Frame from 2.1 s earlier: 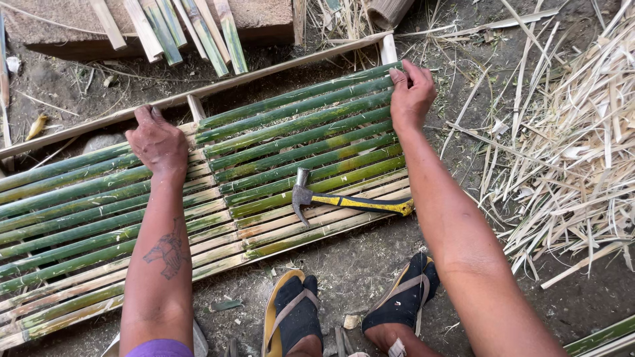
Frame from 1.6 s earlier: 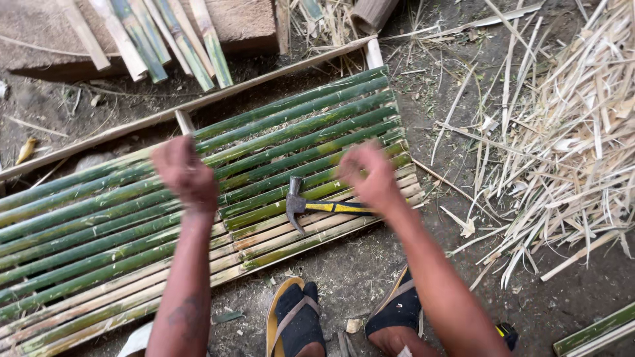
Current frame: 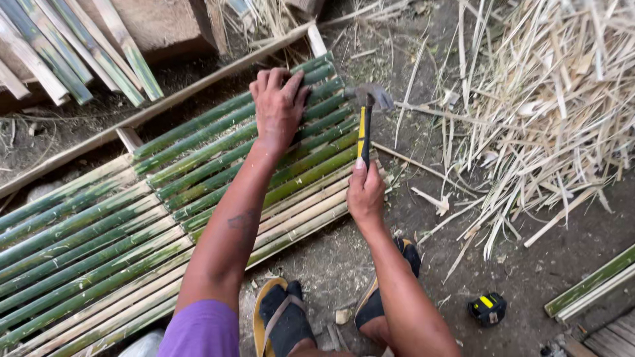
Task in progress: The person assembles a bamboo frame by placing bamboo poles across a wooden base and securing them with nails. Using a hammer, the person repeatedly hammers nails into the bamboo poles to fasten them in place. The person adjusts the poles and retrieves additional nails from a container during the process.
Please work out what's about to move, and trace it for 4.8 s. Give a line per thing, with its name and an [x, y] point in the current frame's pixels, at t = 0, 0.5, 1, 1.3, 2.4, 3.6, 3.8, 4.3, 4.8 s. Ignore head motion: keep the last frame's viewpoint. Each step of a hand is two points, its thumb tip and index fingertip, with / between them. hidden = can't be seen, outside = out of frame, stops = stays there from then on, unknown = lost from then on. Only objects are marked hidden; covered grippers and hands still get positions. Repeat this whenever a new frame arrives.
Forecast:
claw hammer with yellow and black handle: [364, 129] [368, 127] [370, 125] [370, 124] [330, 119] [207, 231] [291, 153] [359, 107] [353, 77]
left hand: [310, 89]/[304, 73] [310, 87]/[317, 70] [312, 87]/[318, 69] [315, 91]/[323, 76] [295, 145]/[295, 125] [171, 244]/[164, 245] [237, 155]/[231, 154] [327, 40]/[322, 31] [326, 51]/[327, 45]
right hand: [360, 161]/[354, 170] [364, 160]/[356, 169] [367, 158]/[358, 167] [366, 159]/[358, 168] [344, 161]/[345, 170] [244, 240]/[258, 240] [312, 177]/[314, 187] [364, 141]/[362, 160] [355, 118]/[357, 130]

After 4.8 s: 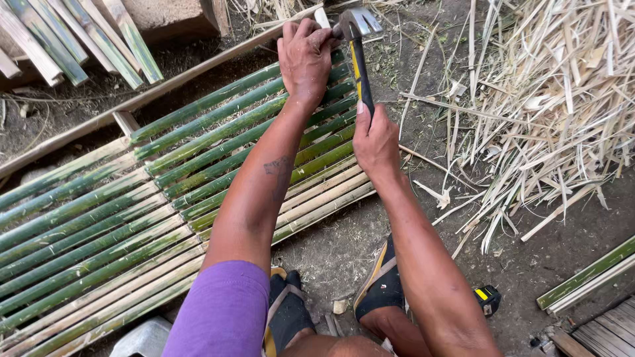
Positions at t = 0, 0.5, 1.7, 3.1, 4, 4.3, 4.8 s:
claw hammer with yellow and black handle: [359, 67] [382, 79] [300, 123] [200, 253] [207, 127] [197, 133] [221, 137]
left hand: [331, 40]/[332, 33] [315, 48]/[312, 53] [243, 136]/[233, 113] [157, 291]/[153, 292] [179, 112]/[179, 110] [181, 112]/[183, 112] [171, 122]/[161, 114]
right hand: [360, 109]/[361, 122] [374, 124]/[363, 137] [312, 156]/[323, 163] [226, 263]/[248, 251] [235, 162]/[255, 173] [220, 164]/[243, 170] [244, 167]/[266, 174]

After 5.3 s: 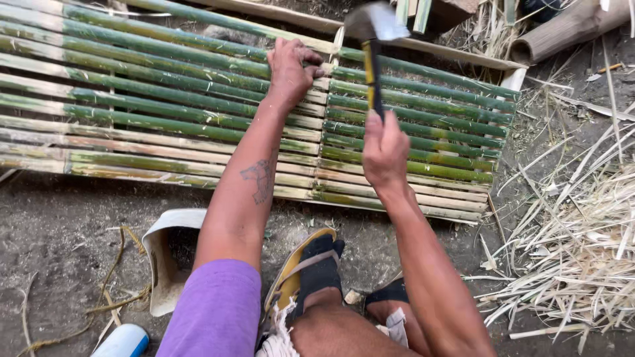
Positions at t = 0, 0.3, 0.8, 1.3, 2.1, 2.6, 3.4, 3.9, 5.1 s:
claw hammer with yellow and black handle: [372, 71] [361, 82] [265, 170] [239, 222] [285, 164] [366, 75] [374, 84] [372, 96] [361, 90]
left hand: [322, 72]/[320, 63] [323, 67]/[321, 58] [203, 212]/[202, 204] [219, 201]/[217, 201] [228, 154]/[226, 148] [337, 34]/[333, 28] [334, 57]/[333, 51] [320, 56]/[326, 47] [323, 53]/[324, 45]
right hand: [372, 120]/[368, 130] [361, 114]/[365, 130] [285, 193]/[302, 200] [271, 235]/[287, 232] [302, 190]/[309, 190] [365, 111]/[371, 118] [374, 122]/[376, 129] [377, 127]/[381, 137] [363, 126]/[370, 134]

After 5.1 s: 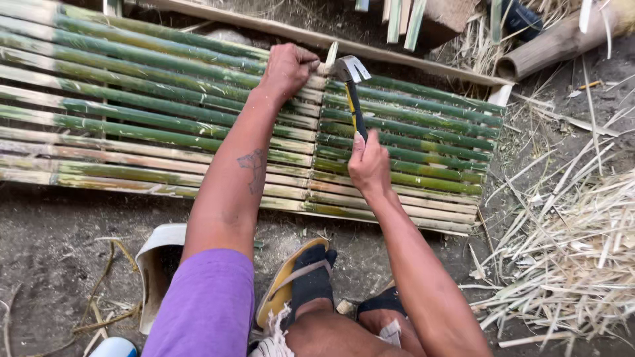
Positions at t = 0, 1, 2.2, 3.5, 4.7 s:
claw hammer with yellow and black handle: [353, 102] [373, 108] [389, 152] stops
long green bamboo slat: [260, 55] [280, 58] stops
long green and tan bamboo slat: [416, 23] [416, 23] outside outside outside
left hand: [316, 64]/[317, 57] [312, 80]/[310, 70] [311, 104]/[298, 70] [359, 103]/[351, 94] [376, 35]/[374, 22]
right hand: [355, 137]/[362, 144] [374, 135]/[378, 116] [391, 60]/[390, 58] [352, 115]/[352, 116] [400, 62]/[390, 71]

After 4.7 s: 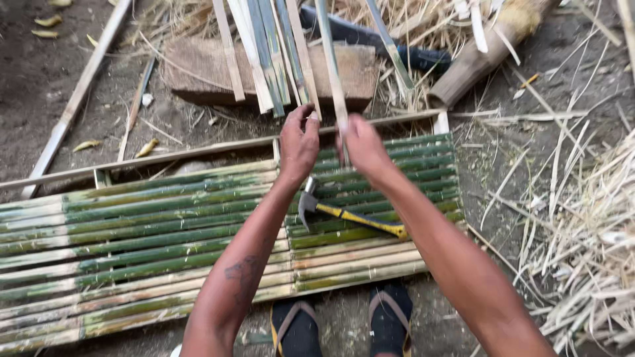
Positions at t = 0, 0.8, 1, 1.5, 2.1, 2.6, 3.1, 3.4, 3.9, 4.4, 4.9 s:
claw hammer with yellow and black handle: [342, 214] [342, 214] [342, 214] [342, 214] [342, 214] [330, 210] outside outside outside [450, 186] [483, 159]
long green and tan bamboo slat: [327, 45] [390, 119] [367, 128] [233, 151] [269, 159] [230, 154] stops
left hand: [313, 115]/[310, 104] [438, 203]/[437, 207] [452, 214]/[447, 217] [281, 137]/[286, 145] [261, 166]/[258, 155] [264, 166]/[258, 151] [213, 329]/[219, 321] [230, 308]/[231, 308] [205, 312]/[200, 309] [367, 168]/[370, 168] [418, 121]/[419, 114]
right hand: [344, 126]/[340, 135] [481, 327]/[483, 319] [511, 297]/[508, 291] [439, 112]/[451, 115] [448, 131]/[450, 130] [358, 210]/[367, 195] [272, 315]/[282, 305] [266, 323]/[268, 305] [288, 315]/[292, 301] [445, 200]/[436, 208] [457, 196]/[449, 203]

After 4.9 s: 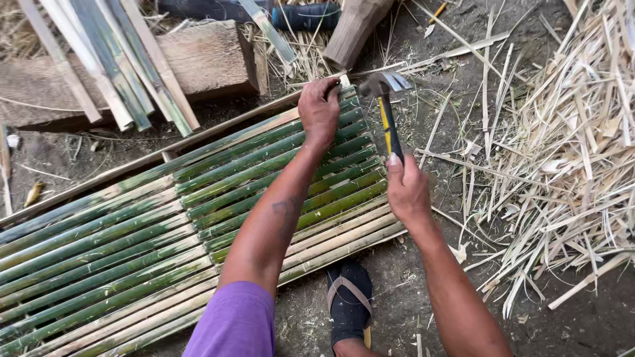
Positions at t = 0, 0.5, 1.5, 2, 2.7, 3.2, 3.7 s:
claw hammer with yellow and black handle: [387, 121] [394, 120] [391, 114] [387, 107] [224, 245] outside outside
left hand: [338, 85]/[338, 78] [347, 96]/[347, 89] [335, 97]/[332, 84] [338, 93]/[333, 75] [203, 208]/[206, 205] [208, 315]/[213, 314] [203, 323]/[201, 319]
right hand: [394, 158]/[390, 166] [395, 164]/[393, 166] [396, 145]/[386, 161] [388, 152]/[384, 157] [296, 226]/[306, 227] [227, 330]/[239, 314] [243, 325]/[248, 312]

